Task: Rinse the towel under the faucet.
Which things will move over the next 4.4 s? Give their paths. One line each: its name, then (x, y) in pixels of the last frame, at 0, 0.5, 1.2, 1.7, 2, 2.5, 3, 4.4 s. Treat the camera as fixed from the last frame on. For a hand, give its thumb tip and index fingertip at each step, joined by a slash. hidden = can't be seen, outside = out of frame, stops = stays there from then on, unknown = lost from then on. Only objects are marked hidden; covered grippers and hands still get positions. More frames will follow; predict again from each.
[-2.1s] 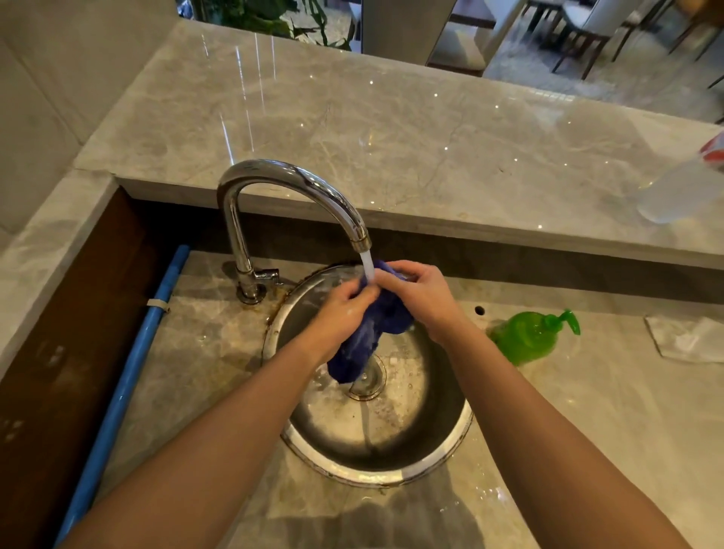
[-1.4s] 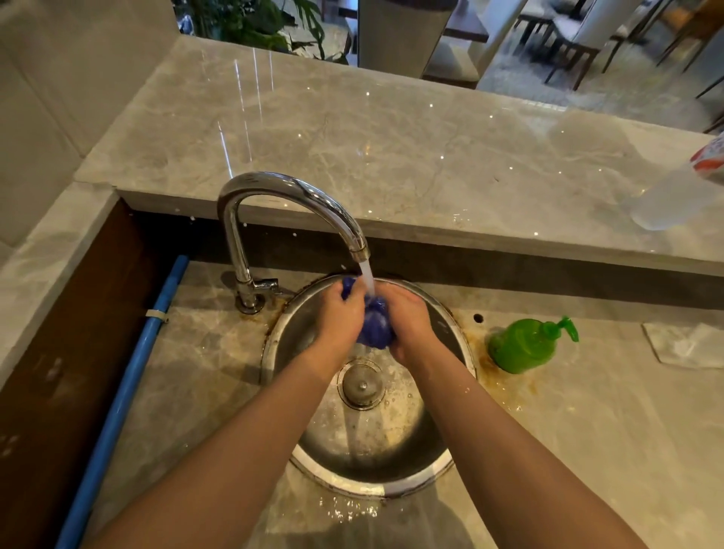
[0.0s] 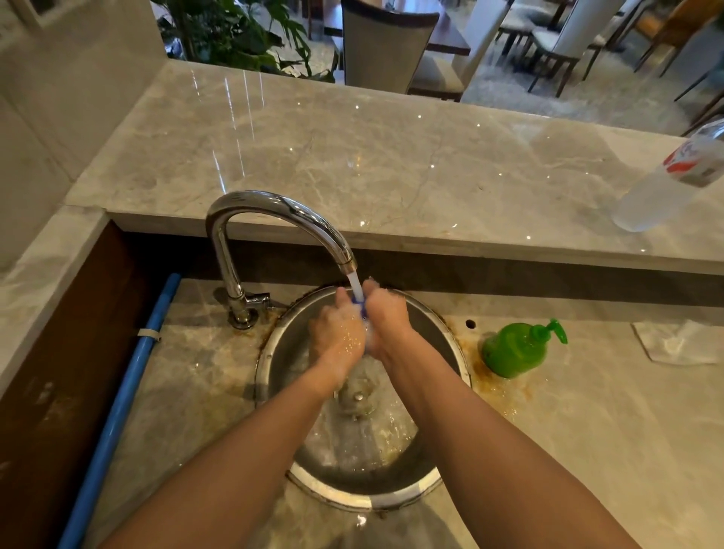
blue towel: (362, 311) (353, 327) (359, 323) (362, 306) (371, 333) (354, 309) (359, 320) (348, 321)
left hand: (342, 284)/(365, 308) (349, 283)/(362, 314) (320, 312)/(323, 310) (350, 309)/(362, 308) (396, 321)/(370, 307) (337, 324)/(347, 312) (371, 298)/(373, 292) (337, 304)/(343, 296)
right hand: (358, 289)/(351, 294) (372, 276)/(354, 297) (379, 312)/(377, 299) (341, 291)/(341, 304) (366, 304)/(348, 323) (335, 303)/(333, 301) (380, 281)/(351, 301) (366, 294)/(353, 302)

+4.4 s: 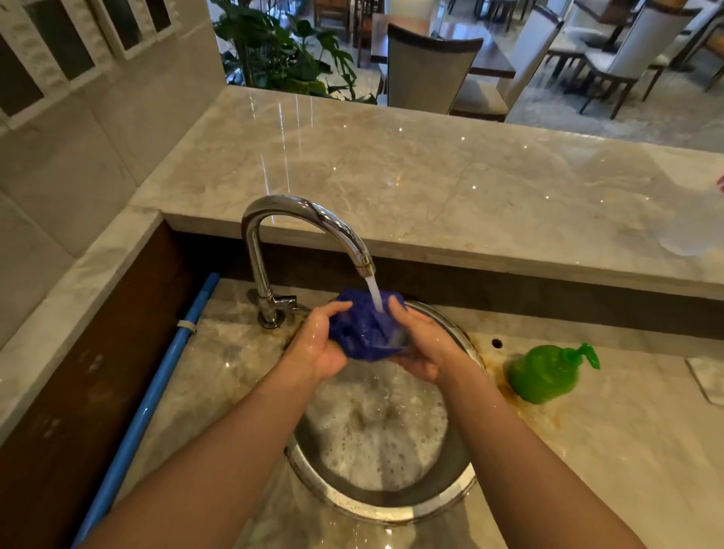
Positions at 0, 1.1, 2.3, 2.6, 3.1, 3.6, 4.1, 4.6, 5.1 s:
blue towel: (366, 326) (380, 342) (367, 325) (363, 321) (350, 356) (375, 338) (375, 345) (375, 334) (386, 340)
left hand: (356, 308)/(364, 302) (383, 296)/(398, 303) (371, 307)/(365, 307) (368, 288)/(358, 306) (375, 332)/(370, 322) (375, 344)/(384, 315) (377, 329)/(388, 290) (359, 302)/(381, 310) (379, 288)/(376, 293)
right hand: (386, 301)/(374, 308) (376, 297)/(371, 290) (348, 319)/(345, 320) (371, 296)/(357, 300) (353, 304)/(350, 329) (382, 307)/(365, 308) (379, 348)/(374, 315) (374, 307)/(367, 289) (394, 295)/(385, 308)

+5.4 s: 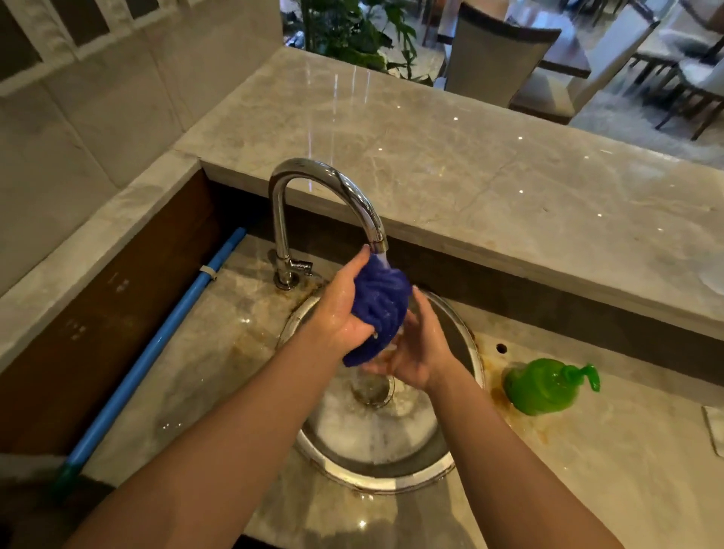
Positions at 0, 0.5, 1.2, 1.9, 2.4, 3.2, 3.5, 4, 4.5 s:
blue towel: (380, 306) (374, 286) (389, 318) (390, 311) (393, 299) (395, 296) (385, 291) (381, 305) (387, 295)
left hand: (374, 250)/(391, 265) (367, 284)/(389, 278) (389, 278)/(401, 290) (387, 275)/(401, 282) (383, 254)/(406, 314) (392, 306)/(379, 307) (385, 281)/(373, 293) (353, 262)/(353, 253) (362, 263)/(368, 248)
right hand: (402, 287)/(374, 300) (354, 277)/(365, 296) (391, 260)/(385, 276) (382, 265)/(378, 277) (374, 264)/(370, 266) (384, 268)/(370, 267) (392, 253)/(368, 266) (398, 273)/(390, 276) (406, 286)/(403, 265)

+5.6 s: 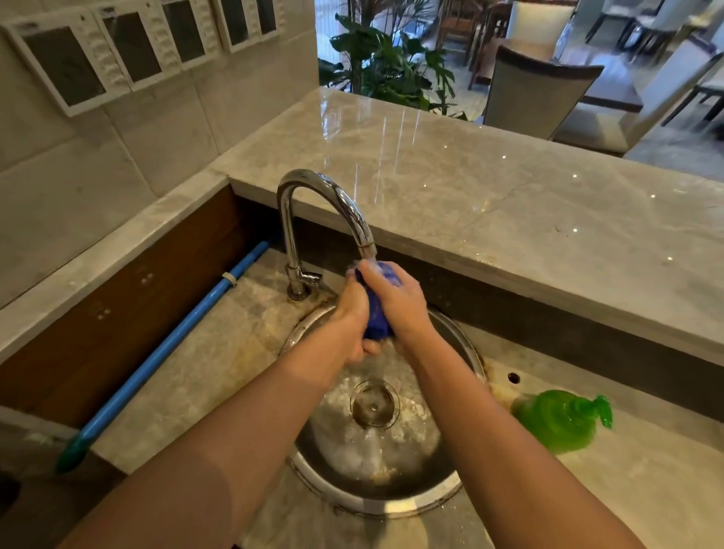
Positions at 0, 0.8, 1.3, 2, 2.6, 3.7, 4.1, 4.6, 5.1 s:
blue towel: (378, 308) (388, 303) (375, 314) (369, 312) (373, 313) (374, 319) (375, 312) (371, 313) (378, 334)
left hand: (359, 266)/(385, 277) (380, 275)/(380, 306) (350, 273)/(370, 288) (366, 275)/(383, 281) (353, 289)/(360, 289) (381, 284)/(392, 295) (375, 286)/(387, 289) (387, 281)/(397, 298) (389, 296)/(388, 314)
right hand: (357, 268)/(359, 271) (385, 265)/(373, 278) (384, 281)/(383, 282) (376, 277)/(363, 284) (382, 280)/(379, 292) (390, 270)/(380, 288) (379, 272)/(369, 285) (383, 273)/(370, 287) (384, 299)/(382, 308)

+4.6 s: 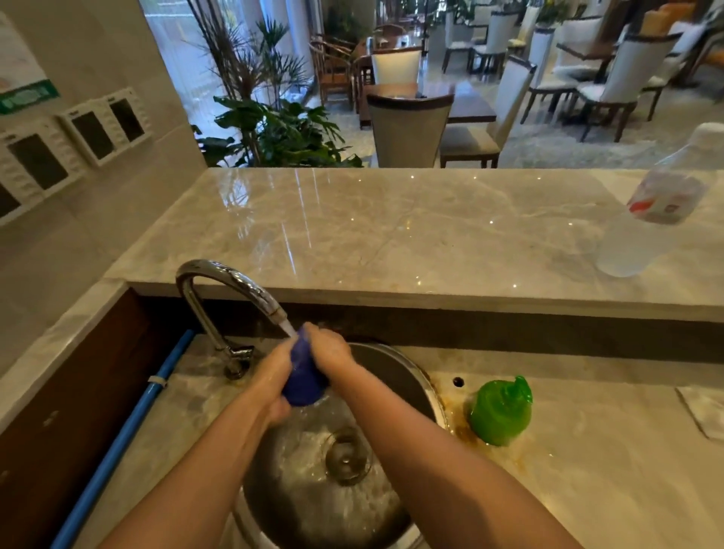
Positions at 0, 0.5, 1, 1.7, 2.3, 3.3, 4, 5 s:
blue towel: (303, 371) (318, 388) (302, 385) (277, 381) (300, 370) (322, 340) (316, 369) (317, 366)
left hand: (308, 337)/(322, 350) (315, 350)/(321, 365) (294, 342)/(309, 350) (282, 345)/(295, 348) (279, 336)/(302, 339) (327, 334)/(319, 354) (303, 344)/(286, 341) (297, 351)/(306, 360)
right hand: (305, 328)/(299, 345) (315, 352)/(317, 361) (283, 340)/(285, 379) (271, 337)/(270, 372) (296, 332)/(295, 343) (313, 331)/(311, 341) (320, 344)/(316, 345) (307, 352)/(309, 320)

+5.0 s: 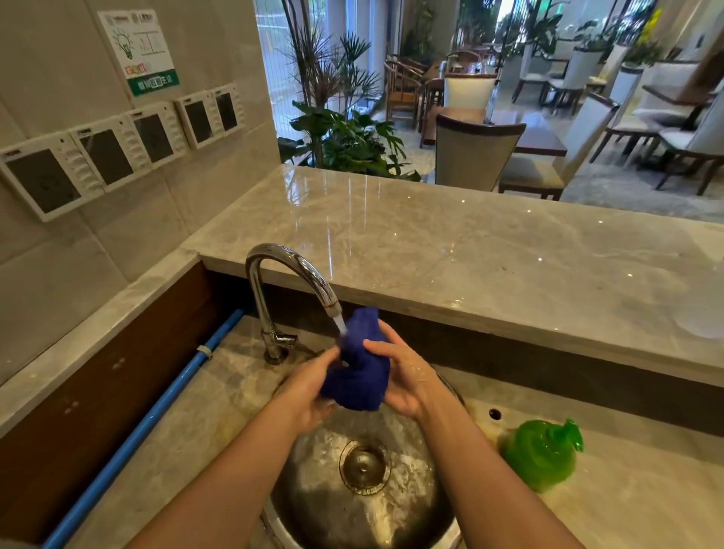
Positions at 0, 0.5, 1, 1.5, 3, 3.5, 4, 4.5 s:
blue towel: (360, 366) (380, 400) (347, 372) (339, 390) (349, 386) (332, 388) (339, 368) (345, 373)
left hand: (344, 347)/(349, 358) (353, 386)/(362, 362) (326, 326)/(335, 323) (337, 347)/(350, 351) (339, 348)/(356, 356) (317, 335)/(331, 342) (324, 324)/(337, 340) (367, 409)/(369, 397)
right hand: (356, 350)/(358, 320) (352, 363)/(329, 344) (370, 346)/(344, 362) (333, 344)/(323, 360) (354, 334)/(346, 354) (343, 351)/(330, 369) (338, 327)/(329, 340) (320, 342)/(323, 333)

